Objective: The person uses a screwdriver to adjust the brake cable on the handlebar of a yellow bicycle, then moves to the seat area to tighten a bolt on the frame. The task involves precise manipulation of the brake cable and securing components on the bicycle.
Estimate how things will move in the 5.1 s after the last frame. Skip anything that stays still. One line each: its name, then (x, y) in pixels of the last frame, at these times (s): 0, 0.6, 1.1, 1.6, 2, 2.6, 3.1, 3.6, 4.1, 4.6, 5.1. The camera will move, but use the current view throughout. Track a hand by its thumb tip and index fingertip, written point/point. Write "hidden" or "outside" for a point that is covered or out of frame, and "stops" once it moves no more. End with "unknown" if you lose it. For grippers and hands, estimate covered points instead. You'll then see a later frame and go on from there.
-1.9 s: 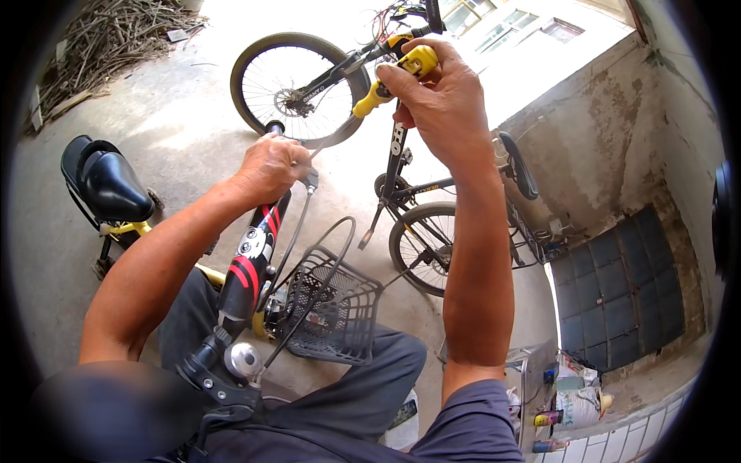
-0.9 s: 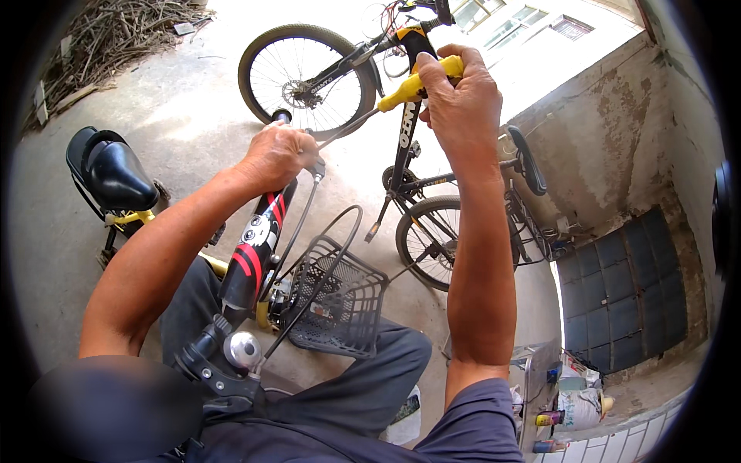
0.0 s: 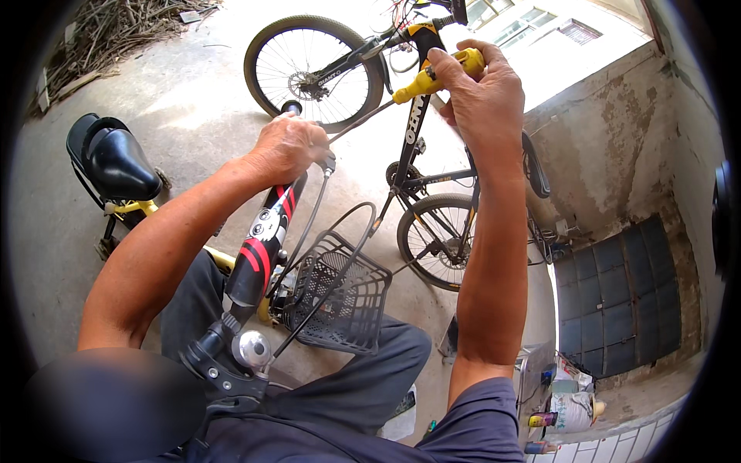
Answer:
right hand: (429, 52)/(453, 46) (437, 59)/(447, 41) (439, 49)/(452, 57) (436, 54)/(448, 43) (433, 65)/(446, 37) (422, 62)/(432, 36) (420, 54)/(430, 39) (447, 52)/(443, 41) (444, 50)/(436, 41) (447, 41)/(447, 38) (445, 48)/(453, 45)

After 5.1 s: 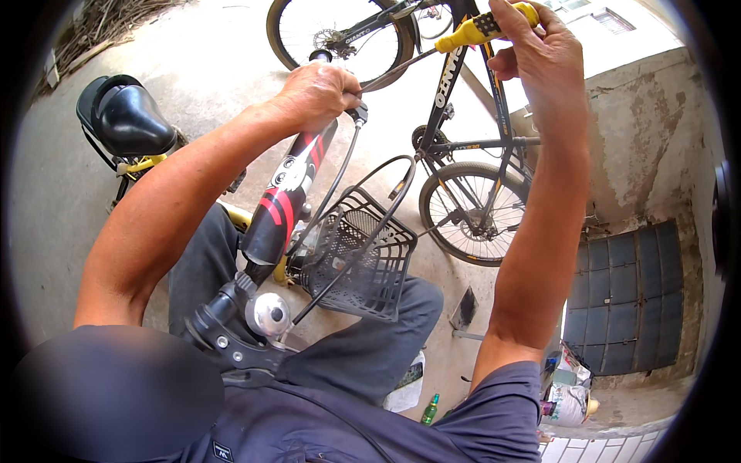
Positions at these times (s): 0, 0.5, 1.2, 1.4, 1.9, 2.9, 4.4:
right hand: (494, 4)/(499, 5) (505, 18)/(506, 7) (496, 10)/outside outside outside (506, 6)/outside (506, 6)/(498, 7)

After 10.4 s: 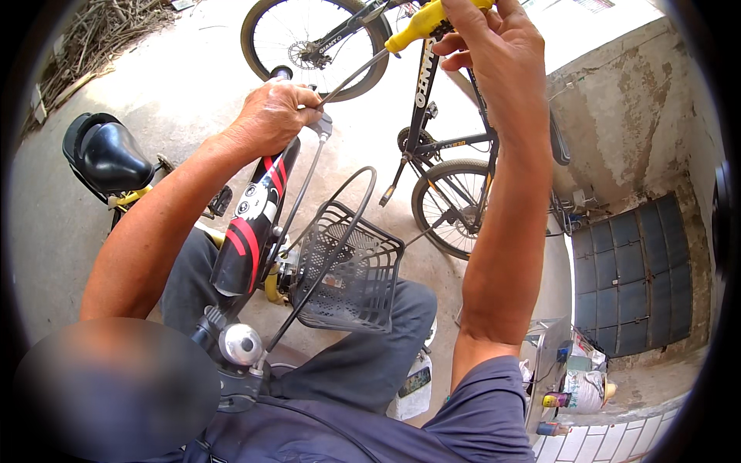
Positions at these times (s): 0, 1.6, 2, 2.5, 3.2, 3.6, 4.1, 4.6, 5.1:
yellow-handled screwdriver: (411, 32) (409, 33) (422, 33) (430, 41) (422, 40) (409, 26) (408, 27) (403, 28) (411, 29)
right hand: outside outside (491, 3)/outside outside (503, 3)/outside outside outside outside outside

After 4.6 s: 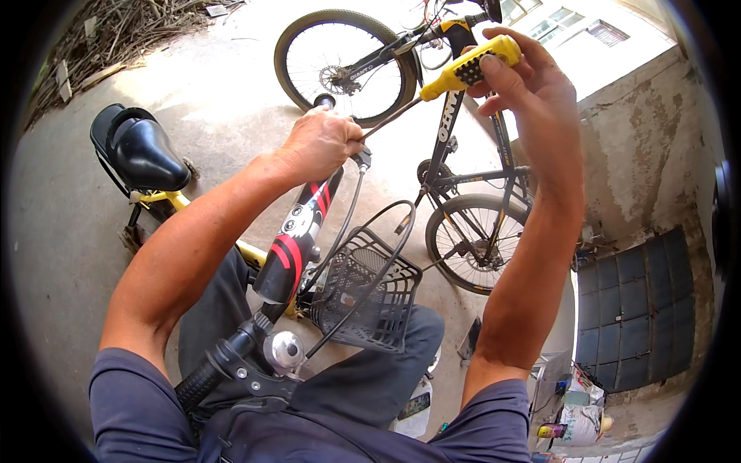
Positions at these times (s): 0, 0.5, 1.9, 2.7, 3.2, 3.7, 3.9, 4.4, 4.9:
yellow-handled screwdriver: (448, 80) (452, 79) (471, 94) (448, 68) (435, 63) stops
left hand: (360, 143)/(357, 143) (358, 143)/(355, 140) (340, 152)/(345, 130) (346, 146)/(344, 135) (342, 146)/(341, 141) stops
right hand: (483, 55)/(483, 32) (475, 44)/(486, 36) (519, 71)/(512, 63) (476, 35)/(477, 32) (462, 35)/(469, 18) (444, 21)/(461, 31) (452, 26)/(459, 17) (451, 23)/(466, 23) (462, 35)/(467, 15)

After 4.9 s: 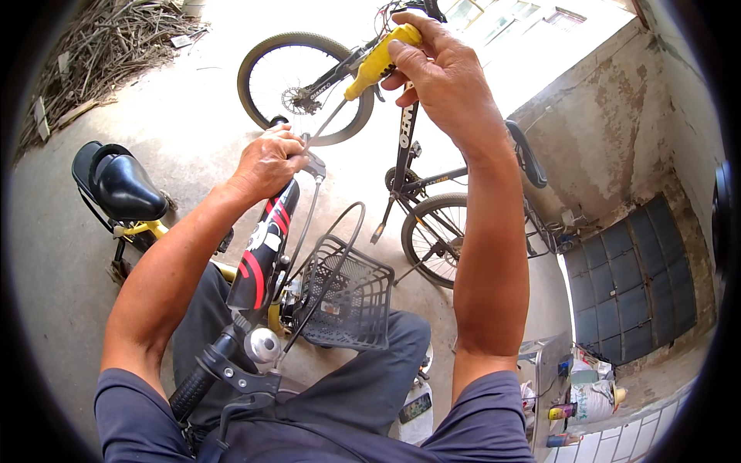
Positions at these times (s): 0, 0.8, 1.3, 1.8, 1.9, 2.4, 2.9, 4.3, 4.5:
yellow-handled screwdriver: (367, 74) (368, 77) (362, 78) (364, 78) (362, 78) (369, 83) (368, 88) (375, 88) (360, 86)
right hand: (387, 45)/(395, 25) (375, 39)/(397, 35) (376, 41)/(397, 25) (363, 42)/(389, 41) (366, 39)/(385, 41) (378, 39)/(403, 33) (384, 61)/(395, 37) (384, 45)/(401, 38) (386, 56)/(398, 38)

